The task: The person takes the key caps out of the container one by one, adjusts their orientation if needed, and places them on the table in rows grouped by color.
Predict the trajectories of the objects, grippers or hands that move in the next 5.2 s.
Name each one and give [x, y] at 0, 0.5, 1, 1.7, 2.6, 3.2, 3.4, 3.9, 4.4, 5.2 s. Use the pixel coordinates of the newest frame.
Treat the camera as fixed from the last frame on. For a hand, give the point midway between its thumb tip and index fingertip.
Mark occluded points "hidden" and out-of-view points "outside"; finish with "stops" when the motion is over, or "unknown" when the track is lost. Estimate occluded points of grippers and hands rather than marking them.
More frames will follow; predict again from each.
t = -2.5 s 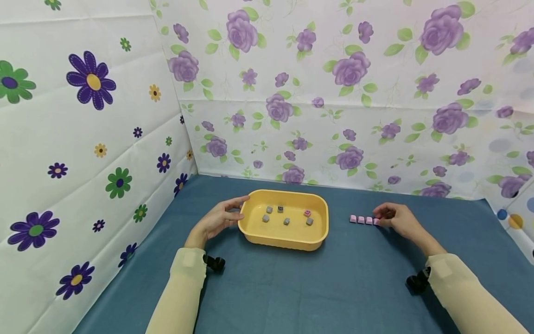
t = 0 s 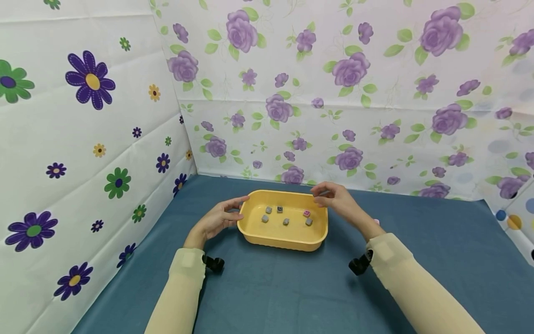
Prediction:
pink keycap: [307, 213] [307, 213] [302, 216] [296, 220] [292, 220] [292, 214] [292, 211] [291, 208] [294, 205] [294, 205]
right hand: [308, 194] [297, 197] [291, 201] [285, 206] [284, 218] [283, 214] [282, 209] [283, 208] [286, 203] [288, 205]

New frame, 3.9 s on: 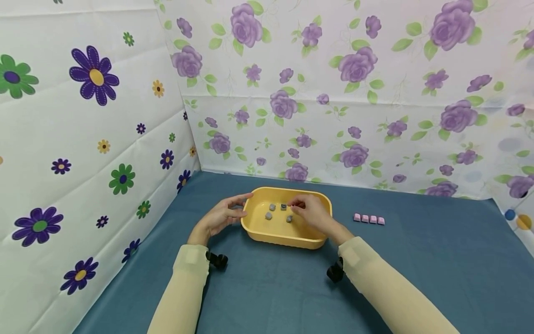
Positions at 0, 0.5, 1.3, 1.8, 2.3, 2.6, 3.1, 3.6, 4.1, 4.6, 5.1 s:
pink keycap: [295, 206] [298, 203] [298, 202] [300, 201] [300, 202] [301, 201] [307, 198] [325, 194] [355, 194] [375, 199] [391, 209]
right hand: [286, 206] [290, 201] [291, 202] [292, 201] [293, 201] [294, 201] [300, 197] [317, 192] [345, 191] [364, 196] [380, 206]

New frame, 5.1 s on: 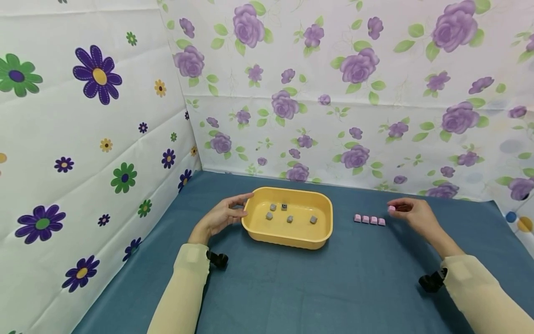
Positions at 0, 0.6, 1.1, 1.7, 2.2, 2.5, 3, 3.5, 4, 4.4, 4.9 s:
pink keycap: [391, 210] [392, 221] stops
right hand: [381, 207] [382, 218] [380, 219] [380, 219] [381, 213] [381, 207] [369, 197] [347, 190] [320, 189] [301, 189] [288, 191]

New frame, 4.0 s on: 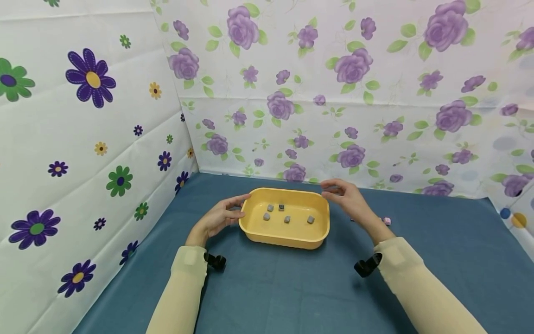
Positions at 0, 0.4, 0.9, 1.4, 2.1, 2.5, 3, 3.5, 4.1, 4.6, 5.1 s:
gray keycap: [287, 219] [287, 219] [287, 219] [287, 219] [287, 219] [287, 219] [288, 221] [288, 219] [287, 212] [286, 209] [287, 204]
right hand: [316, 189] [298, 190] [285, 192] [281, 197] [281, 209] [279, 215] [280, 217] [279, 215] [279, 210] [279, 207] [281, 201]

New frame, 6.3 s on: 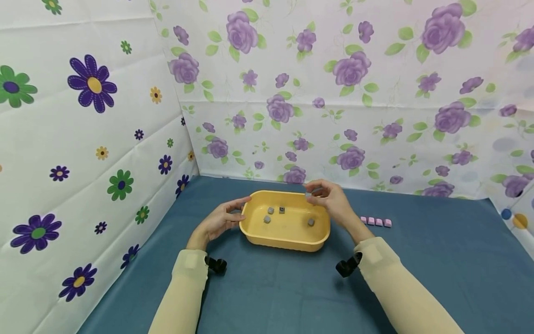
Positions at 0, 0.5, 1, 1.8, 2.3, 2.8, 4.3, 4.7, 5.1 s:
gray keycap: [309, 196] [323, 196] [337, 199] [349, 206] [356, 214] [357, 223] [355, 231] stops
right hand: [301, 192] [315, 193] [329, 196] [342, 202] [348, 209] [349, 219] [346, 228] [346, 229] [348, 214]

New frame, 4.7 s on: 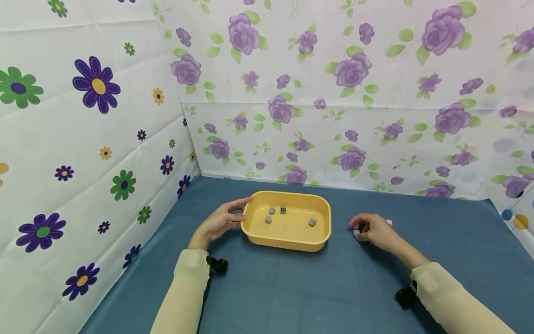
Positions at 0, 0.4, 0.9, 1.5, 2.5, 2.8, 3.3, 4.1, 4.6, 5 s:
gray keycap: [312, 222] [312, 222] [312, 222] [312, 222] [312, 222] [312, 222] [306, 223] [299, 223] stops
right hand: [347, 229] [349, 214] [342, 198] [329, 195] [300, 201] [294, 206] [289, 210] [290, 214] stops

